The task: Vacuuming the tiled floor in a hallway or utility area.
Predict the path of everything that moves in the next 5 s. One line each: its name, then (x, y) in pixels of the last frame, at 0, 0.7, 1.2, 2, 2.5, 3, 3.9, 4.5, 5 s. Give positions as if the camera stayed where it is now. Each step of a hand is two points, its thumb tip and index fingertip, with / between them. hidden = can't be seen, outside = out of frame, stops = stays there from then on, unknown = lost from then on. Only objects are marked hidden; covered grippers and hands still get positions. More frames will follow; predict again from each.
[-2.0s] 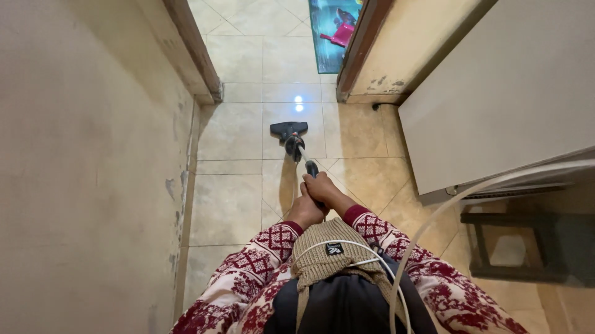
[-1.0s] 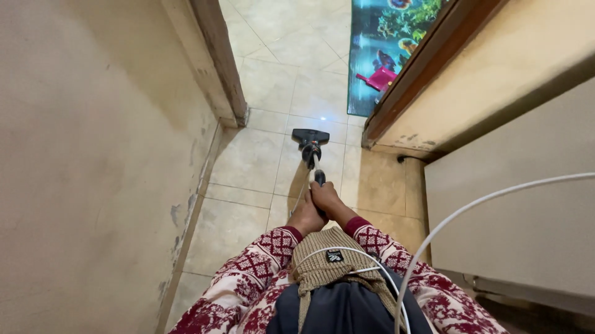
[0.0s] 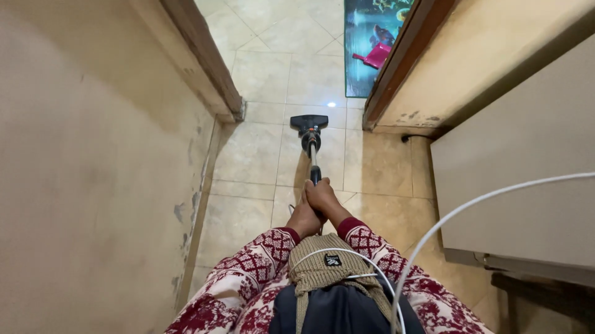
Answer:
black corded stick vacuum cleaner: (311, 144) (307, 181) (303, 226) (302, 244) (303, 218) (307, 169) (301, 120) (301, 108) (306, 143)
left hand: (329, 210)/(306, 184) (337, 254)/(322, 234) (347, 303)/(331, 291) (350, 315)/(334, 304) (361, 282)/(335, 265) (359, 237)/(346, 237) (348, 175)/(326, 167) (344, 164)/(332, 164) (348, 217)/(336, 212)
right hand: (307, 180)/(325, 183) (311, 218)/(331, 218) (318, 259)/(333, 259) (314, 272)/(326, 279) (322, 242)/(332, 250) (322, 200)/(333, 212) (314, 151)/(327, 161) (314, 143)/(328, 150) (319, 187)/(337, 188)

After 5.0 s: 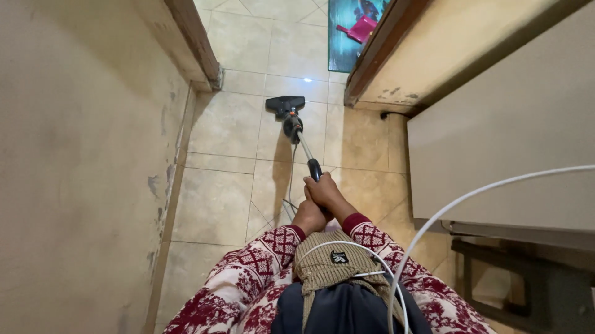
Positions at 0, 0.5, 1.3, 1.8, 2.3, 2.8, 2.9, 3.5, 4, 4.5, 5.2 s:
black corded stick vacuum cleaner: (295, 131) (294, 179) (296, 239) (291, 232) (295, 221) (309, 198) (310, 194) (314, 154) (314, 95) (324, 68) (323, 35)
left hand: (333, 210)/(321, 203) (338, 267)/(326, 259) outside/(325, 326) (322, 322)/(304, 295) (309, 310)/(285, 268) (306, 276)/(287, 235) (306, 271)/(285, 230) (312, 225)/(291, 191) (307, 155)/(290, 126) (313, 126)/(302, 98) (325, 103)/(315, 91)
right hand: (305, 177)/(323, 178) (309, 228)/(326, 225) (308, 289)/(327, 284) (297, 276)/(317, 272) (288, 260)/(307, 260) (291, 227)/(309, 232) (292, 224)/(309, 231) (296, 183)/(312, 191) (295, 116)/(307, 129) (302, 95)/(316, 109) (314, 66)/(328, 79)

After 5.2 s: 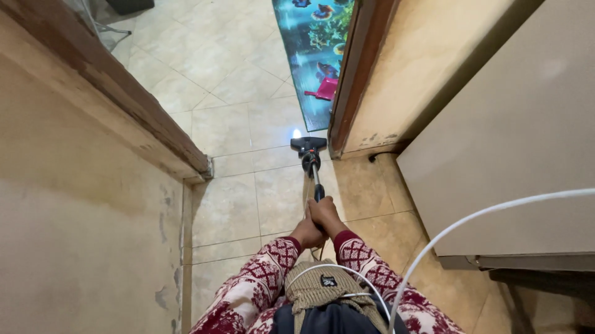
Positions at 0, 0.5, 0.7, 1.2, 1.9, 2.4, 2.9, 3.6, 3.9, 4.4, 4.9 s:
black corded stick vacuum cleaner: (311, 164) (316, 173) (318, 179) (316, 221) (326, 255) (334, 252) (333, 205) (321, 167) (314, 151) (313, 139) (316, 176)
left hand: (330, 232)/(317, 216) (346, 247)/(327, 222) (348, 261)/(344, 256) (360, 308)/(348, 295) outside/(338, 307) outside/(344, 301) (375, 286)/(345, 252) (364, 234)/(334, 210) (353, 215)/(327, 199) (345, 206)/(325, 188) (356, 258)/(335, 238)
right hand: (310, 198)/(327, 202) (324, 213)/(341, 217) (326, 225)/(343, 229) (330, 269)/(349, 270) (340, 291)/(358, 290) (346, 287)/(363, 290) (348, 242)/(363, 248) (339, 203)/(352, 210) (329, 192)/(342, 196) (326, 181)/(339, 187) (332, 227)/(348, 229)

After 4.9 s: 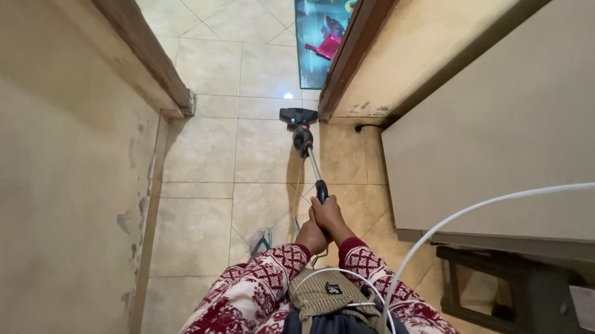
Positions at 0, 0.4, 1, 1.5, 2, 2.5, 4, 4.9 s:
black corded stick vacuum cleaner: (304, 143) (307, 192) (311, 264) (309, 282) outside outside (309, 175) (314, 267)
left hand: (334, 231)/(315, 208) (348, 283)/(324, 260) outside/(312, 329) outside outside outside (330, 265)/(308, 234) outside
right hand: (313, 197)/(328, 201) (320, 244)/(336, 243) (306, 309)/(321, 310) (313, 319)/(323, 319) outside outside (307, 228)/(311, 238) (332, 315)/(338, 317)

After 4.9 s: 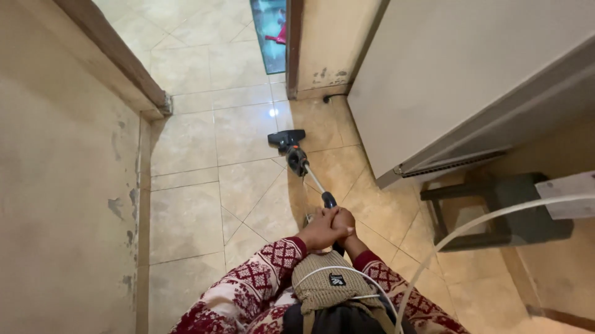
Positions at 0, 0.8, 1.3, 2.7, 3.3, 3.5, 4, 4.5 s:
black corded stick vacuum cleaner: (298, 161) (306, 171) (302, 143) (306, 95) (307, 151) (309, 166) (309, 170) (309, 142)
left hand: (351, 231)/(337, 205) (346, 232)/(335, 231) (334, 206)/(316, 200) (341, 146)/(330, 157) (357, 219)/(352, 227) (361, 231)/(346, 236) (365, 235)/(354, 242) (361, 203)/(354, 213)
right hand: (321, 208)/(328, 214) (325, 214)/(334, 226) (315, 182)/(318, 196) (324, 144)/(334, 155) (333, 201)/(345, 210) (337, 215)/(348, 225) (337, 219)/(351, 227) (336, 191)/(351, 201)

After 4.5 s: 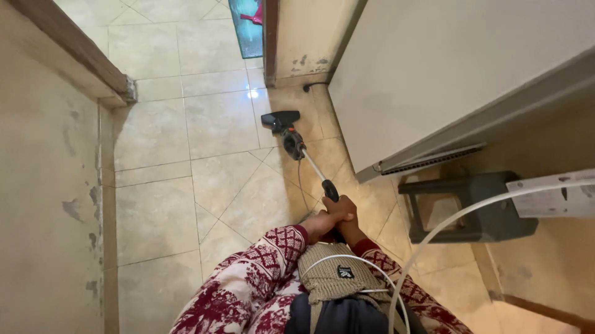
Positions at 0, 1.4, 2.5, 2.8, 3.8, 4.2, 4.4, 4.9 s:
black corded stick vacuum cleaner: (296, 146) (296, 117) (289, 218) (289, 217) (291, 209) (292, 211) (293, 217) (295, 233)
left hand: (351, 215)/(342, 222) (339, 188)/(322, 194) (354, 282)/(337, 277) (354, 268)/(345, 261) (358, 284)/(336, 274) (354, 293)/(337, 284) (353, 298)/(336, 289) (360, 320)/(339, 309)
right hand: (323, 198)/(337, 206) (317, 175)/(326, 185) (321, 257)/(330, 266) (322, 257)/(330, 266) (327, 256)/(338, 268) (325, 270)/(337, 279) (325, 273)/(337, 283) (329, 294)/(340, 301)

